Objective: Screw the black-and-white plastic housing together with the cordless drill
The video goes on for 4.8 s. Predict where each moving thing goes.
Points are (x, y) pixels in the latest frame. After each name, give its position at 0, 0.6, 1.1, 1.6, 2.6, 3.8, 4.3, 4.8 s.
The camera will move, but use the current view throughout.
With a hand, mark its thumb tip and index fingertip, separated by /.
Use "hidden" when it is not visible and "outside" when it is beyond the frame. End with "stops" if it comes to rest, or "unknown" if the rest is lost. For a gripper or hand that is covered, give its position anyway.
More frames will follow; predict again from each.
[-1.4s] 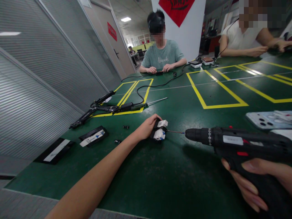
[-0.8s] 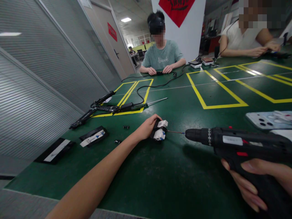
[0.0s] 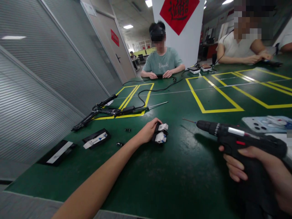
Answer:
black cordless drill: (245, 144) (234, 142) (212, 130) (225, 129) (237, 135) (225, 136) (230, 140) (227, 138)
right hand: (237, 149)/(226, 151) (223, 146)/(215, 146) (197, 135)/(202, 146) (213, 136)/(206, 135) (212, 143)/(209, 144) (206, 148)/(203, 149) (209, 149)/(206, 151) (208, 148)/(206, 151)

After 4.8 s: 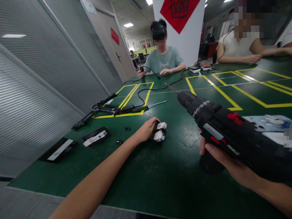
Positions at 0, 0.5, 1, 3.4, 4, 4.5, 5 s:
black cordless drill: (224, 136) (225, 131) (225, 130) (225, 129) (220, 131) (224, 133) (228, 135)
black-and-white plastic housing: (159, 132) (159, 132) (159, 132) (160, 132) (160, 121) (160, 121) (157, 120)
left hand: (158, 122)/(161, 125) (158, 122)/(161, 125) (158, 122)/(161, 125) (151, 143)/(157, 121) (154, 125)/(158, 119) (155, 127)/(158, 117) (158, 123)/(155, 115)
right hand: (205, 146)/(203, 149) (209, 140)/(207, 148) (209, 139)/(206, 147) (215, 137)/(211, 151) (209, 137)/(207, 153) unknown

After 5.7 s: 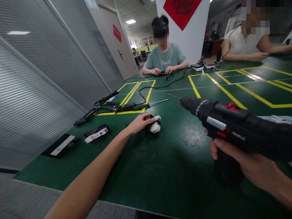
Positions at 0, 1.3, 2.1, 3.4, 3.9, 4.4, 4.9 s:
black cordless drill: (228, 132) (216, 138) (220, 139) (221, 142) stops
right hand: (217, 141)/(217, 155) (213, 145)/(204, 149) (217, 147)/(208, 151) (217, 148)/(207, 154) (214, 150)/(205, 155) (217, 153)/(208, 155) (218, 153)/(209, 156)

